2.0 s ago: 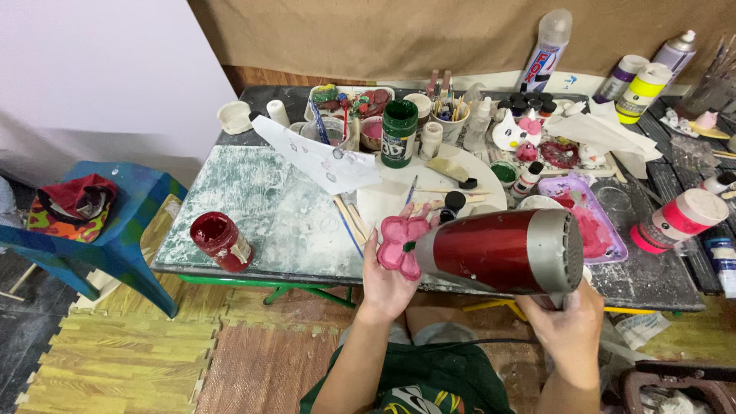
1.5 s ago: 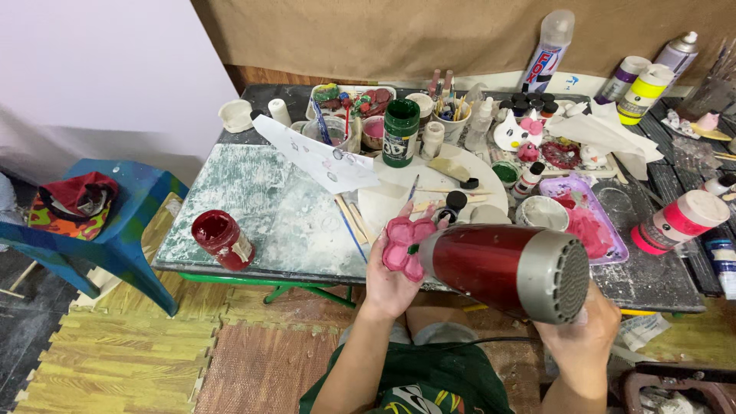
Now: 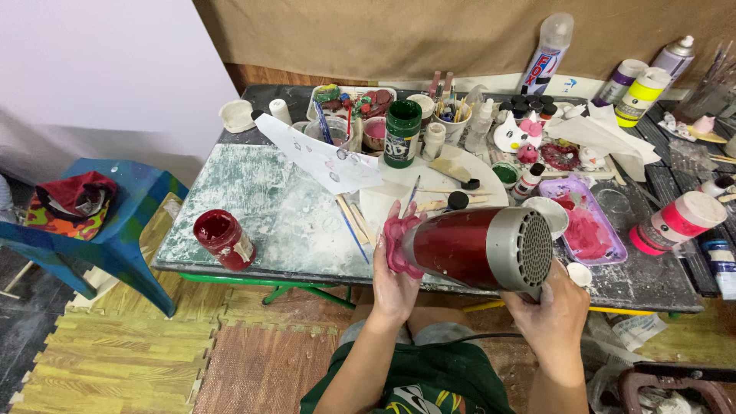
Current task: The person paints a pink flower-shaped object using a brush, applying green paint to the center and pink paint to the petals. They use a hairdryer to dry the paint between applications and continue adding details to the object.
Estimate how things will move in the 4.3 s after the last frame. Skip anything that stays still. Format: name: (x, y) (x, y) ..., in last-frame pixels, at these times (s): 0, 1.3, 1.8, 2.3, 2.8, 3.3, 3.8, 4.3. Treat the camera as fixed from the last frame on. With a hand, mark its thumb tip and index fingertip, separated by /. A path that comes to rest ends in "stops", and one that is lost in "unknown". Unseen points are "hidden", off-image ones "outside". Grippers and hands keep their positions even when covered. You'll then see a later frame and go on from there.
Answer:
red and silver hair dryer: (478, 248) (335, 141) (302, 201) (292, 200) stops
pink flower-shaped piece: (399, 245) (286, 254) (256, 272) (307, 249) (373, 235) (369, 232) (341, 240) (301, 252)
purple paint mixing tray: (583, 221) (583, 221) (583, 221) (583, 221) (583, 221) (568, 204) (562, 157) (371, 195)
left hand: (379, 233)/(398, 201) (239, 264)/(257, 220) (211, 288)/(219, 242) (262, 255)/(279, 211) (333, 231)/(352, 194) (331, 227)/(348, 191) (302, 245)/(317, 204) (262, 262)/(272, 222)
right hand: (506, 280)/(532, 251) (347, 198)/(347, 191) (316, 229)/(320, 221) (344, 224)/(336, 210) (595, 248)/(645, 219) (554, 241)/(603, 185) (543, 219)/(640, 139) (365, 240)/(388, 169)

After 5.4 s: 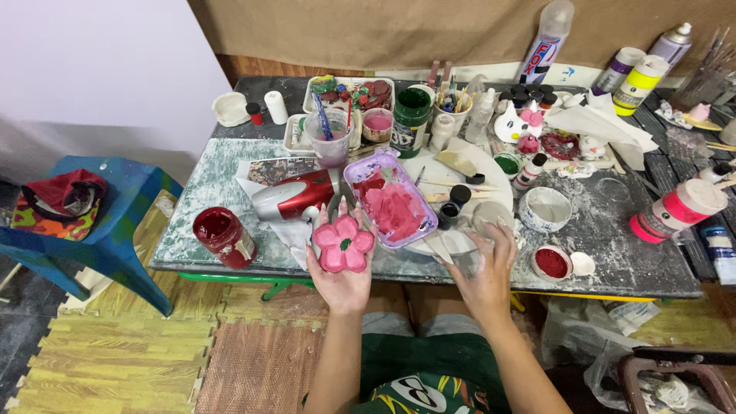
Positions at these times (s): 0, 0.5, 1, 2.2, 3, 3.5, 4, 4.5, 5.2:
pink flower-shaped piece: (343, 244) (344, 251) (347, 250) (312, 223) (320, 220) (316, 225) (325, 230) stops
blue-handled paintbrush: (322, 117) (322, 117) (322, 117) (321, 123) (335, 113) (325, 115) (336, 110) stops
left hand: (305, 246)/(323, 209) (307, 252)/(325, 217) (309, 249)/(333, 213) (276, 224)/(299, 191) (286, 219)/(308, 188) (282, 225)/(304, 194) (293, 227)/(313, 197) stops
right hand: (447, 265)/(468, 231) (474, 266)/(493, 242) (418, 265)/(418, 243) (315, 111)/(315, 98) (334, 95)/(336, 92) (320, 108)/(329, 103) (337, 102)/(338, 100) (335, 115)/(340, 110) (338, 117)/(350, 111)

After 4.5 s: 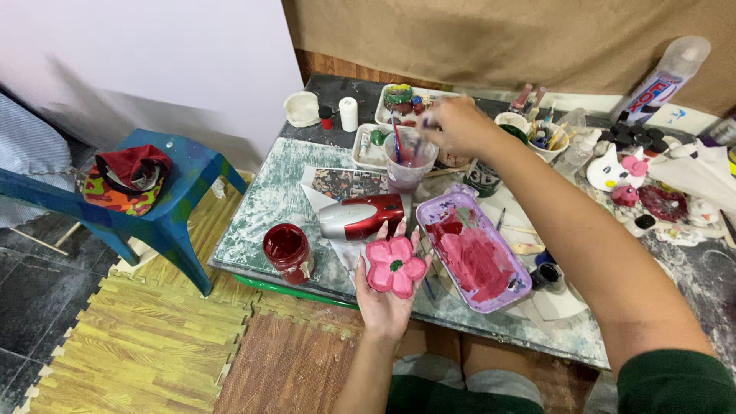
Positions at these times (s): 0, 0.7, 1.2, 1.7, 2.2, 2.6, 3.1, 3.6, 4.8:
pink flower-shaped piece: (394, 266) (396, 267) (396, 269) (399, 271) (405, 271) (420, 275) stops
left hand: (360, 256)/(385, 224) (362, 260)/(387, 228) (363, 260)/(387, 229) (364, 261)/(390, 233) (371, 266)/(392, 240) (401, 259)/(392, 237) (367, 223)/(357, 197) (432, 177)/(374, 116) (425, 177)/(395, 140)
right hand: (418, 138)/(424, 132) (421, 141)/(434, 134) (427, 123)/(433, 116) (426, 134)/(442, 125) (420, 146)/(423, 139) (424, 142)/(426, 137) (421, 137)/(425, 133) (424, 127)/(427, 124) (417, 139)/(418, 136)

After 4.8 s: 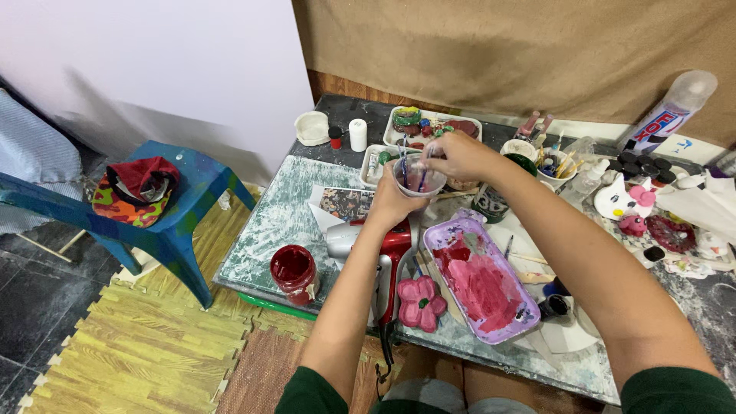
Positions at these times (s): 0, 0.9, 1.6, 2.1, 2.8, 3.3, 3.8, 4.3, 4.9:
blue-handled paintbrush: (425, 171) (432, 149) (478, 165) (609, 231) (657, 367) (545, 404) (629, 380) (545, 339) (589, 390)
open jar of red paint: (294, 274) (294, 274) (294, 274) (294, 274) (374, 295) (476, 344) (392, 299) (310, 262) (389, 293)
left hand: (432, 199)/(403, 162) (427, 198)/(400, 161) (427, 196)/(397, 154) (353, 300)/(296, 299) (394, 307)/(360, 268) (471, 342)/(468, 307) (406, 314)/(375, 275) (341, 267)/(293, 252) (403, 305)/(377, 272)
right hand: (425, 162)/(426, 158) (431, 143)/(439, 139) (485, 157)/(482, 159) (657, 246)/(656, 254) (703, 391)/(693, 393) (552, 413)/(565, 409) (650, 388)/(659, 386) (558, 356)/(566, 346) (611, 391)/(623, 398)

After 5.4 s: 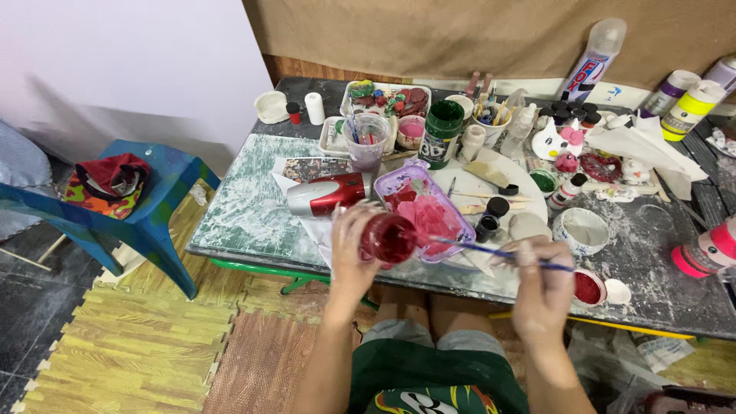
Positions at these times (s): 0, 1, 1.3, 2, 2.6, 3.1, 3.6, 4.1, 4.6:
blue-handled paintbrush: (501, 253) (481, 238) (481, 246) (475, 239) (497, 244) (533, 227) (497, 198) (501, 197) (540, 197)
open jar of red paint: (388, 238) (266, 214) stops
small white paint bottle: (471, 143) (471, 143) (471, 143) (473, 150) (475, 157) (460, 168) (460, 175) (462, 177) (434, 171)
left hand: (387, 247)/(372, 211) (295, 213)/(243, 217) (368, 196)/(336, 173) (477, 135)/(480, 124) (480, 174)/(484, 120) (458, 189)/(459, 135) (456, 190)/(459, 141) (456, 196)/(463, 145) (435, 190)/(427, 141)
right hand: (524, 253)/(527, 255) (490, 250)/(492, 240) (489, 250)/(495, 241) (485, 253)/(489, 243) (503, 247)/(507, 242) (553, 237)/(559, 255) (501, 208)/(508, 193) (503, 207)/(512, 194) (581, 195)/(579, 201)

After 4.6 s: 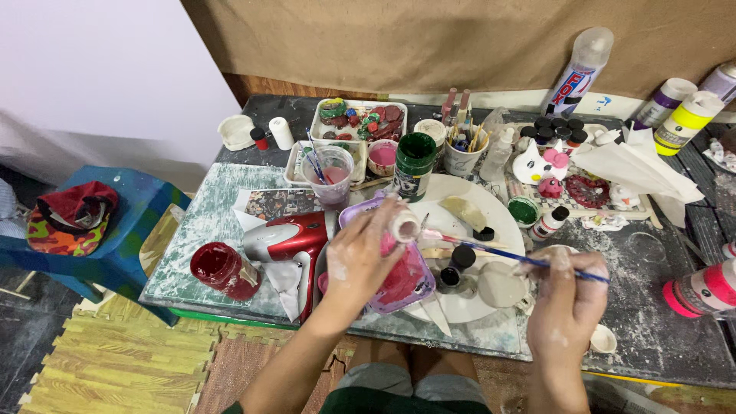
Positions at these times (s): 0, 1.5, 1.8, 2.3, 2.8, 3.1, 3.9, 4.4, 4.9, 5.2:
purple paint mixing tray: (396, 267) (396, 267) (396, 267) (381, 256) (384, 259) (383, 261) (387, 268) stops
blue-handled paintbrush: (515, 256) (438, 299) (427, 293) (444, 298) (442, 296) (441, 300) (465, 306) (461, 296) (446, 295) (451, 308)
small white paint bottle: (400, 223) (446, 209) stops
left hand: (403, 243)/(387, 194) (413, 212)/(400, 167) (343, 263)/(334, 244) (359, 272)/(350, 250) (365, 277)/(354, 255) (366, 279)/(354, 257) (369, 285)/(355, 261) (372, 287)/(355, 263) stops
right hand: (560, 258)/(559, 264) (448, 314)/(450, 303) (444, 313)/(448, 306) (454, 316)/(454, 307) (452, 312)/(452, 304) (458, 311)/(457, 303) (472, 309)/(472, 298) (474, 315)/(474, 306) (465, 313)/(464, 302) (479, 316)/(476, 308)

